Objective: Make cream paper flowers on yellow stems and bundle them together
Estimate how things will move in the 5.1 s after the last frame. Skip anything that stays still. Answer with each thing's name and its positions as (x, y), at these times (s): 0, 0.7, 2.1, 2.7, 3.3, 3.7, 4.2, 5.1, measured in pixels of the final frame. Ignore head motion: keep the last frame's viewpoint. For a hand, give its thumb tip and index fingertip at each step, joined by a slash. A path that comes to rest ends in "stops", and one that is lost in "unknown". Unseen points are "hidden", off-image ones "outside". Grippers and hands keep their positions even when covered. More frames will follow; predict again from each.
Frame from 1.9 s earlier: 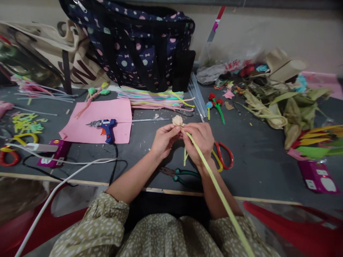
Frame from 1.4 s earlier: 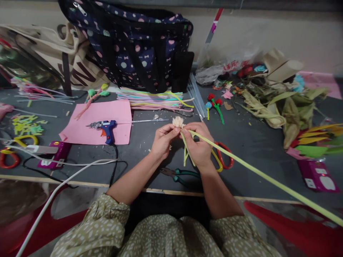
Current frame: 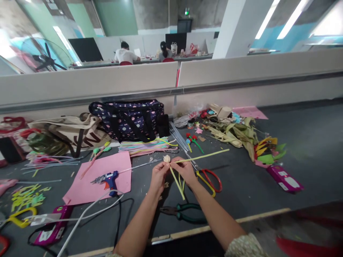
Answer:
cream paper flower on a long yellow stem: (167, 160) (148, 157) hidden (149, 157) (162, 159) (166, 159) stops
left hand: (170, 165)/(169, 168) (150, 160)/(152, 162) unknown
right hand: (172, 164)/(172, 165) (166, 135)/(173, 129) (157, 129)/(168, 124) (174, 142)/(176, 142) (170, 168)/(171, 164) (173, 165)/(173, 165) stops

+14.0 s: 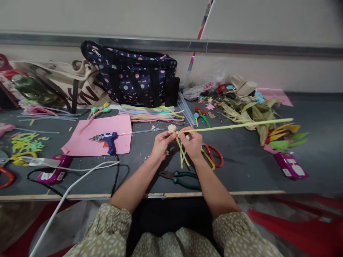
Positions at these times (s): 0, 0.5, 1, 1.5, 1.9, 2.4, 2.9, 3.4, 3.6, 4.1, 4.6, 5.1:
cream paper flower on a long yellow stem: (172, 128) (173, 128) (174, 127) (173, 128) (174, 127) (172, 129) (173, 129) (175, 127) (175, 127) (173, 128) (173, 128) (181, 129)

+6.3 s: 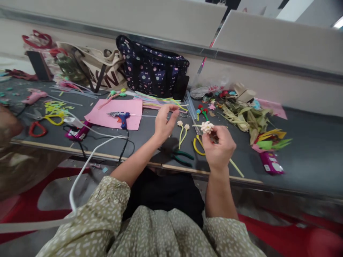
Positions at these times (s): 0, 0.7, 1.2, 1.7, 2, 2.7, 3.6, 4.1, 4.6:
cream paper flower on a long yellow stem: (207, 128) (211, 159) (199, 153) (177, 128) (175, 120) stops
green-handled pliers: (177, 155) (179, 160) (148, 150) (141, 142) (137, 137) stops
left hand: (179, 115)/(179, 113) (182, 169)/(181, 165) (147, 159)/(148, 158) (153, 131)/(158, 130) (168, 124)/(171, 125) stops
right hand: (207, 133)/(206, 133) (209, 164)/(209, 160) (193, 156)/(193, 156) (173, 131)/(174, 134) (171, 124)/(171, 126) stops

